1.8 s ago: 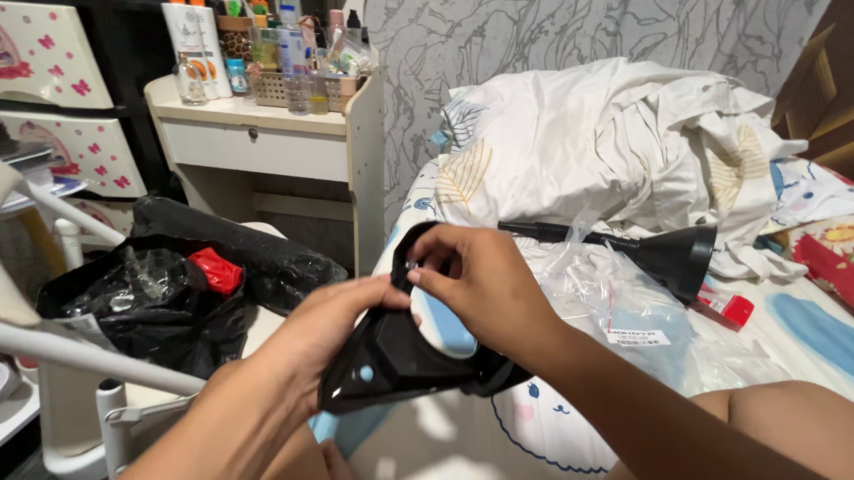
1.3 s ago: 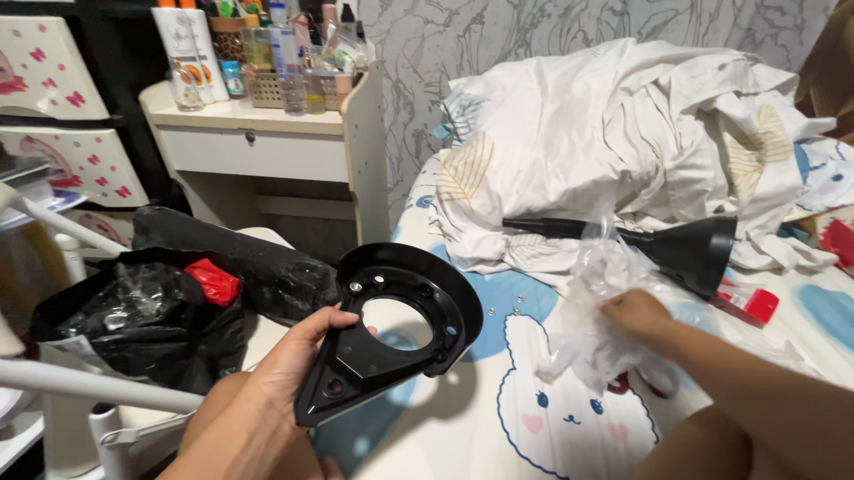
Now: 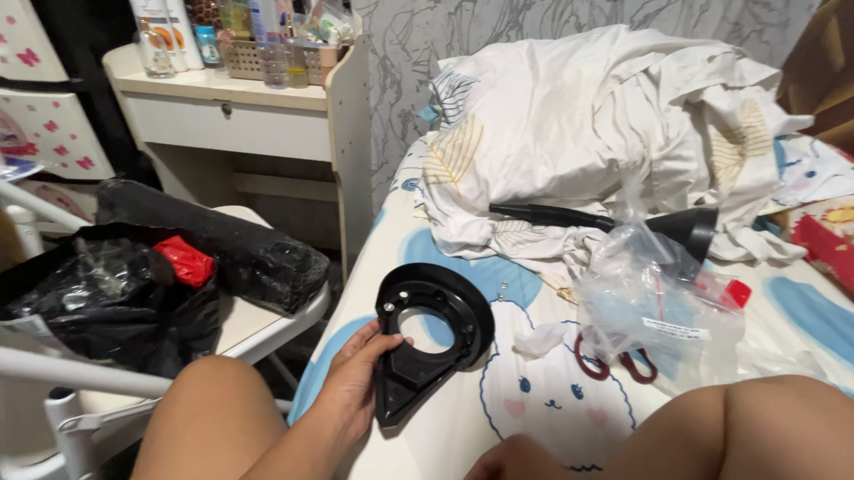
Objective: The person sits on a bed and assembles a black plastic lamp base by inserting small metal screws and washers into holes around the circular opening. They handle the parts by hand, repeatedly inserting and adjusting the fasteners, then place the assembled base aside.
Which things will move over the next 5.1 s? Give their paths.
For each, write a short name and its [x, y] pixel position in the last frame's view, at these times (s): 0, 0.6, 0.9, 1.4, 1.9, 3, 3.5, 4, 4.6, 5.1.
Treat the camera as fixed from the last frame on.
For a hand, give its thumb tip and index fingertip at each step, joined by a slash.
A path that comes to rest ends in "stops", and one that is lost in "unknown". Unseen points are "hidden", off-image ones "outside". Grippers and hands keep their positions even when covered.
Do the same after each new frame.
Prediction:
black plastic lamp base: [430, 340] [424, 353] [419, 354] [431, 354] [447, 366] [444, 357] [440, 357] [472, 339] [447, 325] [447, 325]
small metal screws: [503, 291] hidden hidden hidden [460, 322] [460, 309] stops
large clear plastic bag with label: [654, 296] [654, 296] [654, 296] [654, 296] [654, 296] [654, 296] [657, 295] [647, 279] [541, 212] [468, 239]
left hand: [395, 337]/[387, 324] [395, 347]/[378, 344] [388, 352]/[374, 348] [397, 353]/[380, 347] [421, 359]/[405, 360] [410, 349]/[403, 369] [407, 347]/[399, 362] [438, 330]/[428, 346] [508, 174]/[530, 192] [424, 199]/[452, 187]
right hand: [493, 446]/[481, 441] [521, 263]/[550, 278] [469, 297]/[487, 295] [494, 255]/[504, 267] [453, 285]/[442, 299] [575, 289]/[563, 295] [650, 385]/[648, 331] [662, 323]/[656, 297] [514, 231]/[501, 222] [677, 279]/[681, 271]

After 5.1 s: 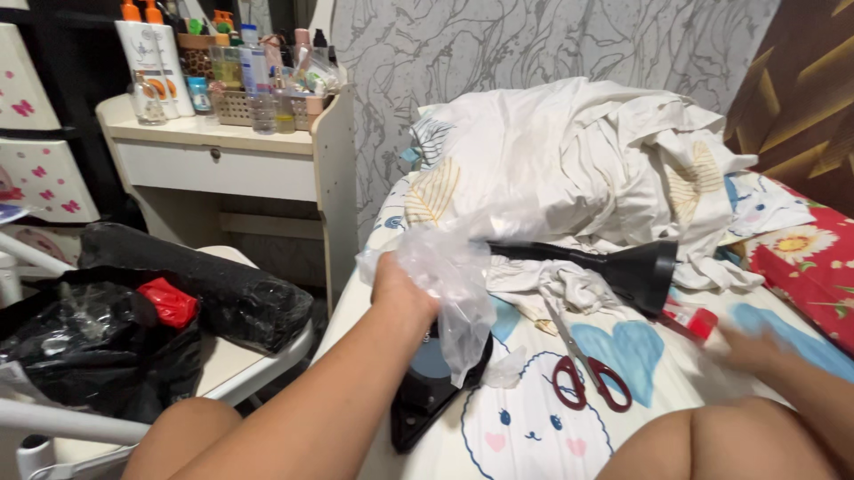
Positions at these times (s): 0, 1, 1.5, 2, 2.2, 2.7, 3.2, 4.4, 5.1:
large clear plastic bag with label: [447, 280] [423, 312] [391, 371] [352, 335] [336, 335] [264, 342] [237, 275] hidden hidden
smaller clear plastic bag: [727, 373] [514, 223] [386, 332] [348, 297] [332, 305] [245, 307] [223, 258] hidden hidden
tiny clear plastic packet: [504, 369] [504, 369] [473, 296] [446, 233] [436, 210] hidden hidden hidden hidden
crumpled black mailer bag with red plastic: [96, 344] [96, 344] [96, 344] [96, 344] [96, 344] [96, 344] [96, 344] [194, 304] [168, 308]
left hand: [408, 241]/[434, 229] [365, 264]/[401, 257] [361, 293]/[389, 289] [293, 270]/[354, 270] [260, 262]/[345, 252] [253, 241]/[317, 259] [242, 251]/[278, 240] [161, 307]/[163, 308] [138, 313]/[140, 307]
right hand: [647, 310]/[651, 302] [543, 188]/[519, 201] [388, 356]/[365, 327] [543, 334]/[551, 322] [445, 222]/[451, 213] [350, 227]/[331, 246] [251, 289]/[251, 249] [188, 327]/[157, 330] [143, 333]/[150, 329]

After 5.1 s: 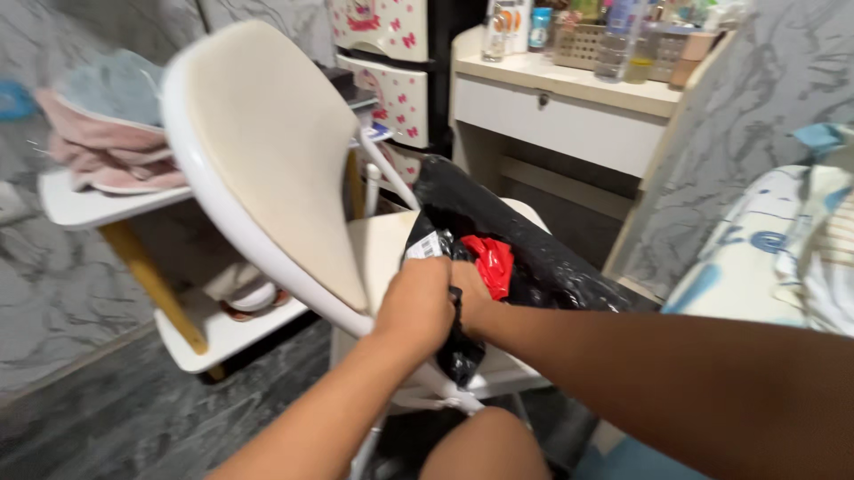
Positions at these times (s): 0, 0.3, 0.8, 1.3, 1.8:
crumpled black mailer bag with red plastic: [460, 287] [445, 290] [468, 282] [444, 262] [341, 321]
long black wrapped package: [520, 243] [520, 243] [567, 268] [682, 300] hidden
left hand: [440, 293]/[443, 284] [440, 278]/[445, 258] [501, 337]/[501, 294] [494, 308]/[481, 262] [520, 285]/[547, 322]
right hand: [428, 298]/[434, 295] [451, 287]/[431, 260] [569, 317]/[597, 270] [619, 287]/[614, 306] [703, 422]/[702, 429]

